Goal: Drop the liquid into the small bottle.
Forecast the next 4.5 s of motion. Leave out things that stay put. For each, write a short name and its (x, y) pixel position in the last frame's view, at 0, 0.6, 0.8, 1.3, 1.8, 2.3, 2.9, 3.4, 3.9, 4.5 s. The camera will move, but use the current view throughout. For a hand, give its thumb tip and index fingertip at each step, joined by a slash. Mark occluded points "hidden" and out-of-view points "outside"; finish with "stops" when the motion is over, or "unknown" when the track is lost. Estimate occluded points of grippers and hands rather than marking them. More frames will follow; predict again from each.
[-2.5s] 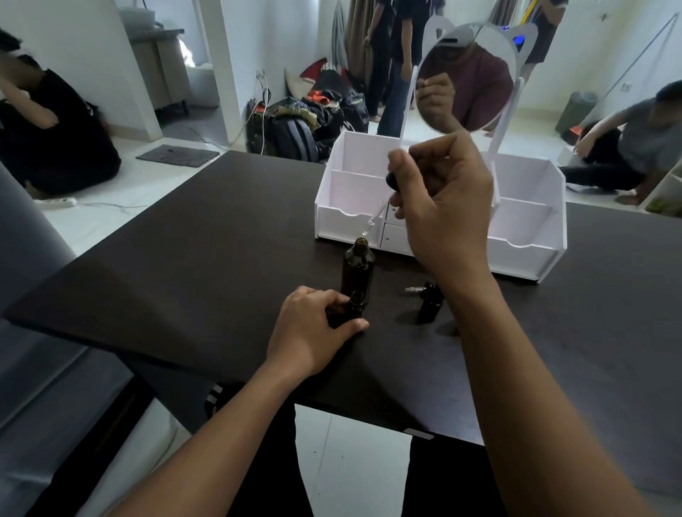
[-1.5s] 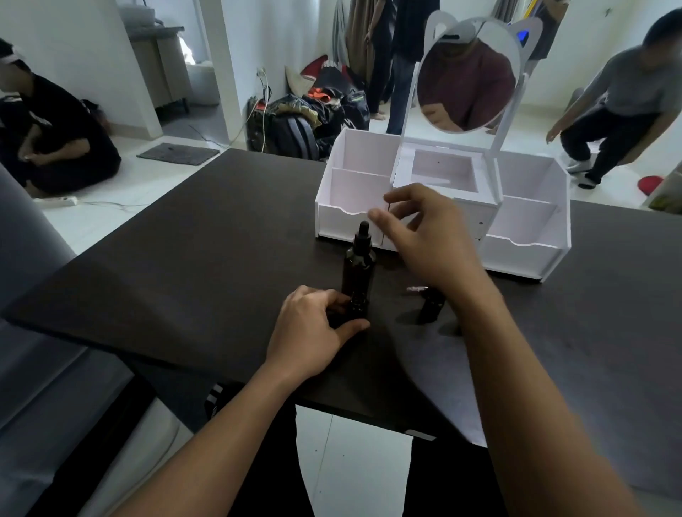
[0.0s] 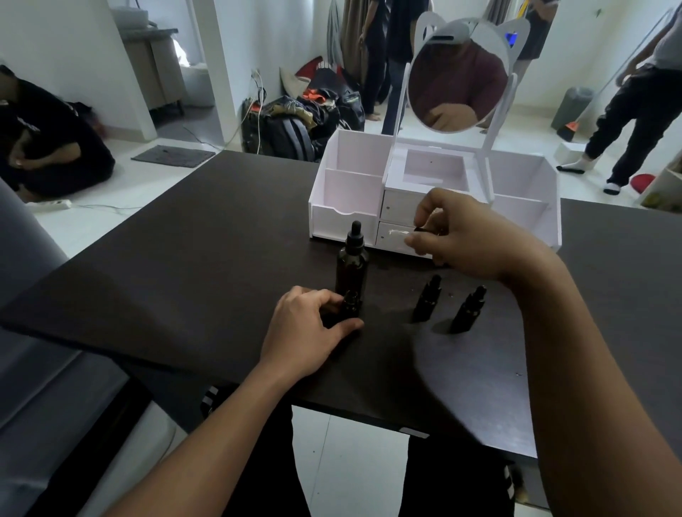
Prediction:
small black dropper cap: (418, 231) (357, 273) (353, 283) (349, 297) stops
right hand: (404, 237)/(418, 229) (340, 269)/(350, 261) (337, 284)/(346, 272) (331, 305)/(338, 286) (352, 298)/(340, 285) (340, 298)/(364, 297) (345, 301)/(348, 291) (338, 304)/(351, 287) (338, 304)/(359, 290) (351, 300)/(345, 283)

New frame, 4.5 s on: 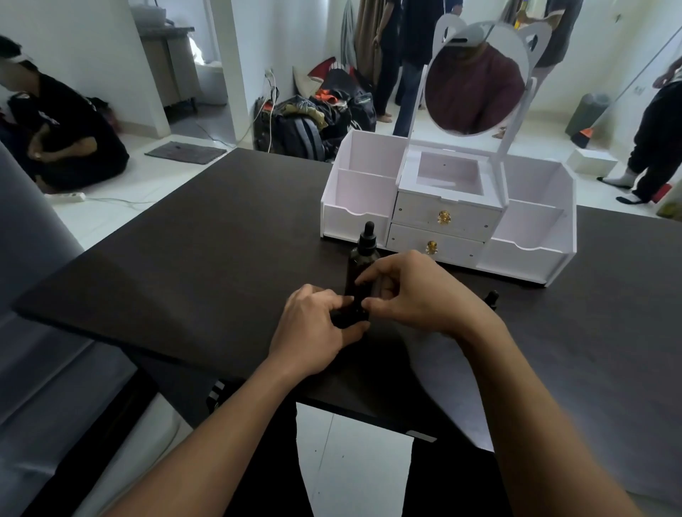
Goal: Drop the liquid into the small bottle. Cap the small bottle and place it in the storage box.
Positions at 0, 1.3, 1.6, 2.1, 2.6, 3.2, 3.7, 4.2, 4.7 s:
small amber glass bottle: (344, 317) (343, 318) (343, 317) (382, 293) (471, 181) (474, 183) (475, 190) stops
small black dropper cap: (361, 302) (362, 295) (364, 297) (394, 269) (494, 154) (491, 158) (481, 176) stops
left hand: (367, 324)/(355, 304) (367, 323)/(357, 303) (364, 324)/(351, 307) (374, 330)/(354, 299) (375, 326)/(344, 295) (374, 325)/(346, 293) (374, 326)/(345, 293) (373, 326)/(344, 292) (373, 327)/(342, 298)
right hand: (361, 301)/(356, 284) (344, 297)/(369, 299) (345, 292)/(371, 299) (373, 267)/(397, 276) (477, 154)/(482, 159) (479, 159)/(487, 167) (471, 183)/(489, 187) (464, 187)/(487, 188) (431, 295)/(439, 285)

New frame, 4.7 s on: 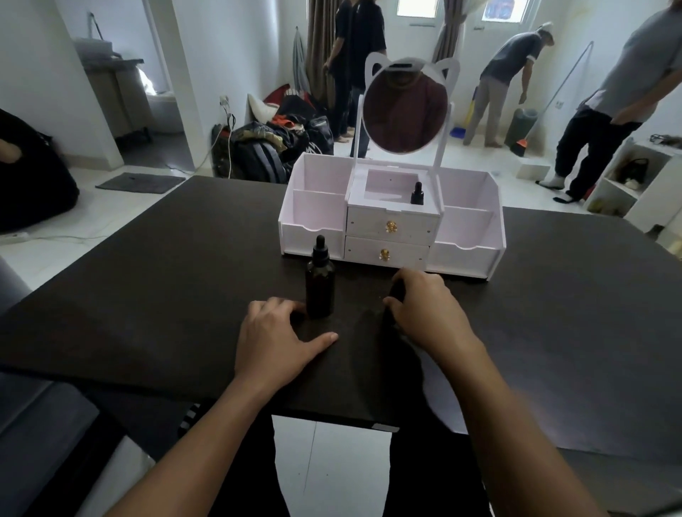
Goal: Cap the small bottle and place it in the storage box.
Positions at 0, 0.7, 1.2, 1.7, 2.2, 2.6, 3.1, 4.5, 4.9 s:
small amber glass bottle: (396, 303) (302, 330) (297, 328) (296, 327) (298, 327) (297, 326) (296, 327) (304, 323) (304, 323)
small black dropper cap: (399, 286) (351, 298) (315, 307) (316, 305) (315, 307) (314, 306) (316, 308) (353, 273) (356, 271)
left hand: (335, 332)/(306, 309) (335, 344)/(307, 317) (326, 332)/(304, 328) (326, 334)/(304, 325) (323, 334)/(304, 324) (323, 334)/(304, 325) (316, 335)/(303, 325) (330, 334)/(308, 319) (331, 333)/(309, 318)
right hand: (385, 297)/(392, 287) (304, 310)/(319, 291) (296, 311)/(317, 300) (302, 311)/(312, 288) (302, 313)/(310, 292) (305, 313)/(310, 293) (299, 315)/(308, 286) (339, 277)/(346, 267) (344, 270)/(356, 259)

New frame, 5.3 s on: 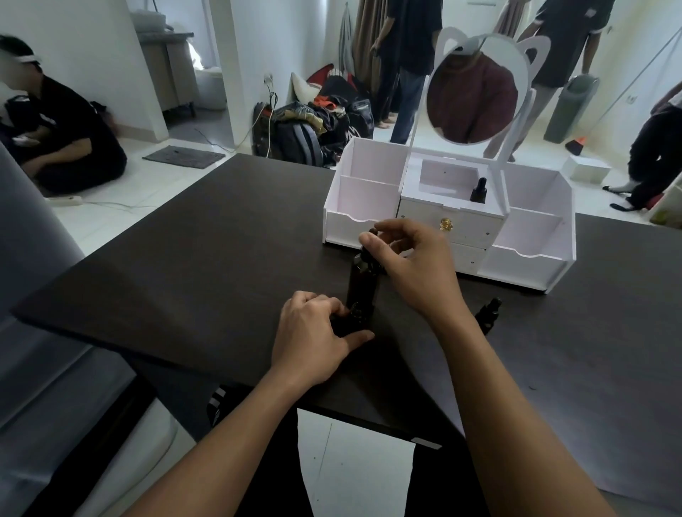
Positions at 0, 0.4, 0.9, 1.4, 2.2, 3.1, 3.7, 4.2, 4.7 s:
large black dropper cap with glass pipette: (370, 248) (369, 249) (370, 247) (371, 246) (370, 248) (369, 248) (380, 214) (409, 193) (384, 242)
right hand: (365, 232)/(372, 224) (372, 233)/(369, 228) (371, 231)/(370, 236) (370, 234)/(365, 233) (368, 236)/(362, 227) (368, 232)/(365, 230) (383, 200)/(383, 193) (418, 177)/(417, 169) (384, 229)/(384, 219)

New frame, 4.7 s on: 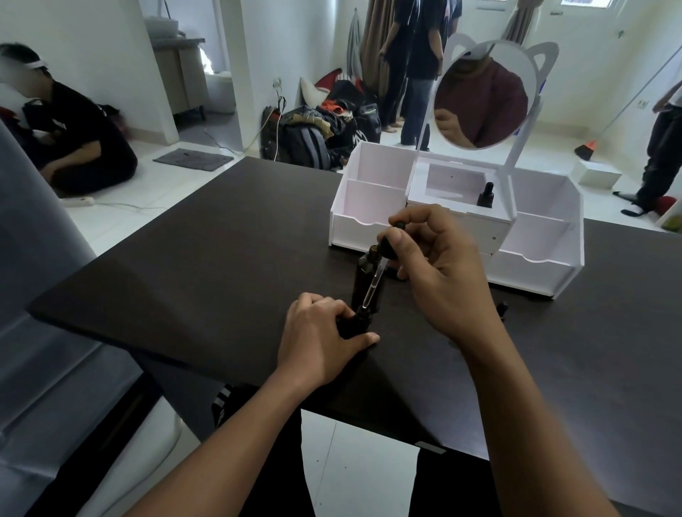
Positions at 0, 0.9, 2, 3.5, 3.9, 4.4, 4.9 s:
large black dropper cap with glass pipette: (389, 245) (374, 260) (374, 259) (411, 194) (382, 227) (373, 253) (373, 251)
right hand: (390, 232)/(390, 222) (374, 250)/(373, 243) (372, 251)/(371, 245) (414, 180)/(422, 167) (381, 219)/(384, 207) (370, 242)/(371, 229) (370, 239)/(373, 218)

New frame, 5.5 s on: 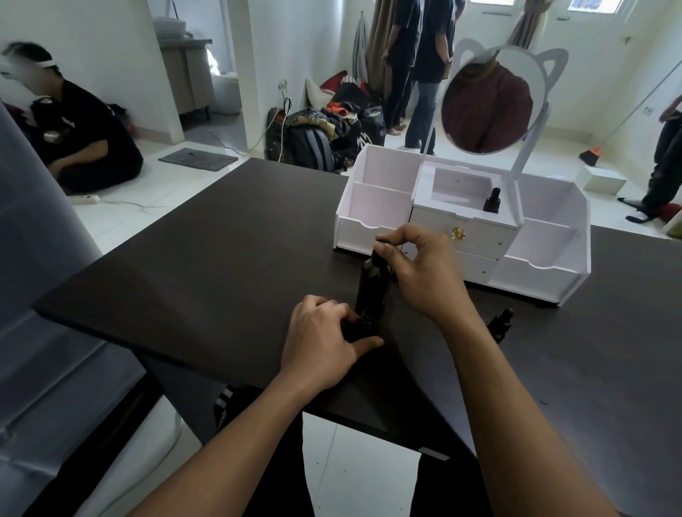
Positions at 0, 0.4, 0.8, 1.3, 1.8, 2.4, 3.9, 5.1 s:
large black dropper cap with glass pipette: (379, 256) (379, 257) (380, 257) (381, 257) (418, 203) (396, 253) (382, 265) (407, 204)
right hand: (377, 242)/(375, 243) (374, 241)/(375, 242) (374, 239)/(376, 244) (375, 238)/(374, 236) (424, 189)/(422, 178) (397, 241)/(395, 225) (378, 261)/(382, 240) (407, 192)/(419, 182)

